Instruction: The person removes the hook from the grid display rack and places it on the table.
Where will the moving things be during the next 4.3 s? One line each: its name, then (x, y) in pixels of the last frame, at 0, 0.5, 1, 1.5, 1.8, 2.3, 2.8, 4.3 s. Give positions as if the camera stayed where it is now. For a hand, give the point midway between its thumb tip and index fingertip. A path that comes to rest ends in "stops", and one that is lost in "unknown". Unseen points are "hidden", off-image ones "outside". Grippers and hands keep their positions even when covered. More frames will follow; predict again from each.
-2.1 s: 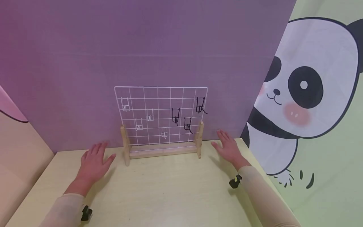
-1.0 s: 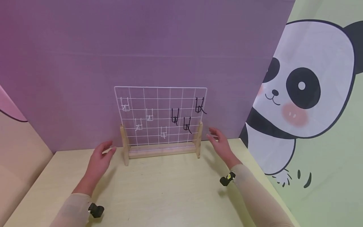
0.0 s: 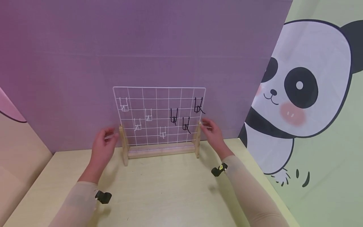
white wire hook: (124, 106) (124, 106) (124, 106) (124, 106) (124, 106) (125, 105) (125, 105) (123, 115)
left hand: (113, 130) (115, 121) (118, 116) (120, 112) (121, 110) (121, 109) (121, 108) (115, 117)

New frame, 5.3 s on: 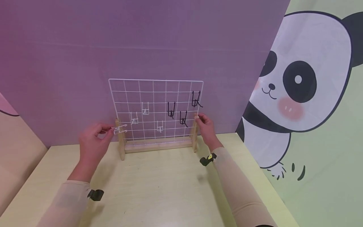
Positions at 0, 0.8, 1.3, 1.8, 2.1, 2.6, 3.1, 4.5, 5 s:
white wire hook: (120, 129) (132, 141) (134, 147) (135, 151) (134, 153) (135, 155) (134, 154) stops
left hand: (110, 128) (124, 142) (126, 147) (127, 152) (127, 155) (129, 157) (130, 158) (127, 161) (130, 153)

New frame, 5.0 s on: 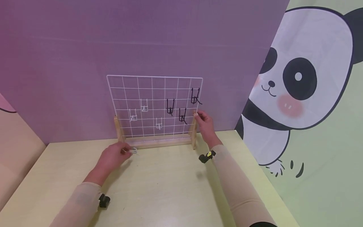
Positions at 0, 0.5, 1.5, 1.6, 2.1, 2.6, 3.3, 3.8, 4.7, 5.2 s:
white wire hook: (133, 116) (133, 116) (133, 116) (133, 116) (134, 114) (132, 115) (135, 123) (138, 127) (147, 142) (147, 145)
left hand: (128, 151) (127, 132) (128, 120) (128, 120) (128, 118) (126, 118) (126, 122) (130, 127) (139, 143) (140, 147)

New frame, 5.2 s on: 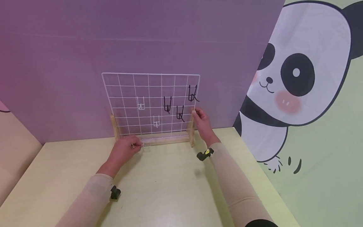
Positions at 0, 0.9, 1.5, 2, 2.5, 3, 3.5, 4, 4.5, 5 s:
left hand: (138, 146) (136, 149) (137, 151) (138, 152) (138, 153) (138, 153) (138, 153) (139, 150) (139, 138) (138, 126)

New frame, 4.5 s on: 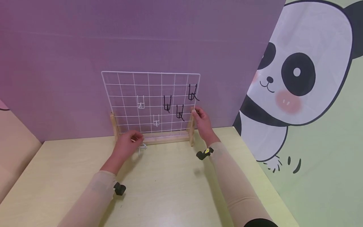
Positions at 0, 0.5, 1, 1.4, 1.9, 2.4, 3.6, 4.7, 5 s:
white wire hook: (141, 103) (141, 103) (141, 103) (141, 103) (141, 103) (141, 102) (139, 106) (144, 124) (145, 127)
left hand: (139, 137) (138, 125) (136, 113) (136, 107) (137, 108) (137, 108) (135, 112) (138, 130) (139, 133)

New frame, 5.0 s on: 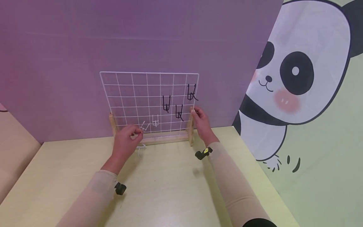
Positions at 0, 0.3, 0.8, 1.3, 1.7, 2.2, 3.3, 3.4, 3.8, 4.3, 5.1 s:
white wire hook: (145, 127) (147, 129) (151, 133) (154, 138) (155, 141) (154, 143) stops
left hand: (138, 133) (139, 134) (144, 137) (147, 141) (148, 143) (147, 146) (147, 148) (148, 149) stops

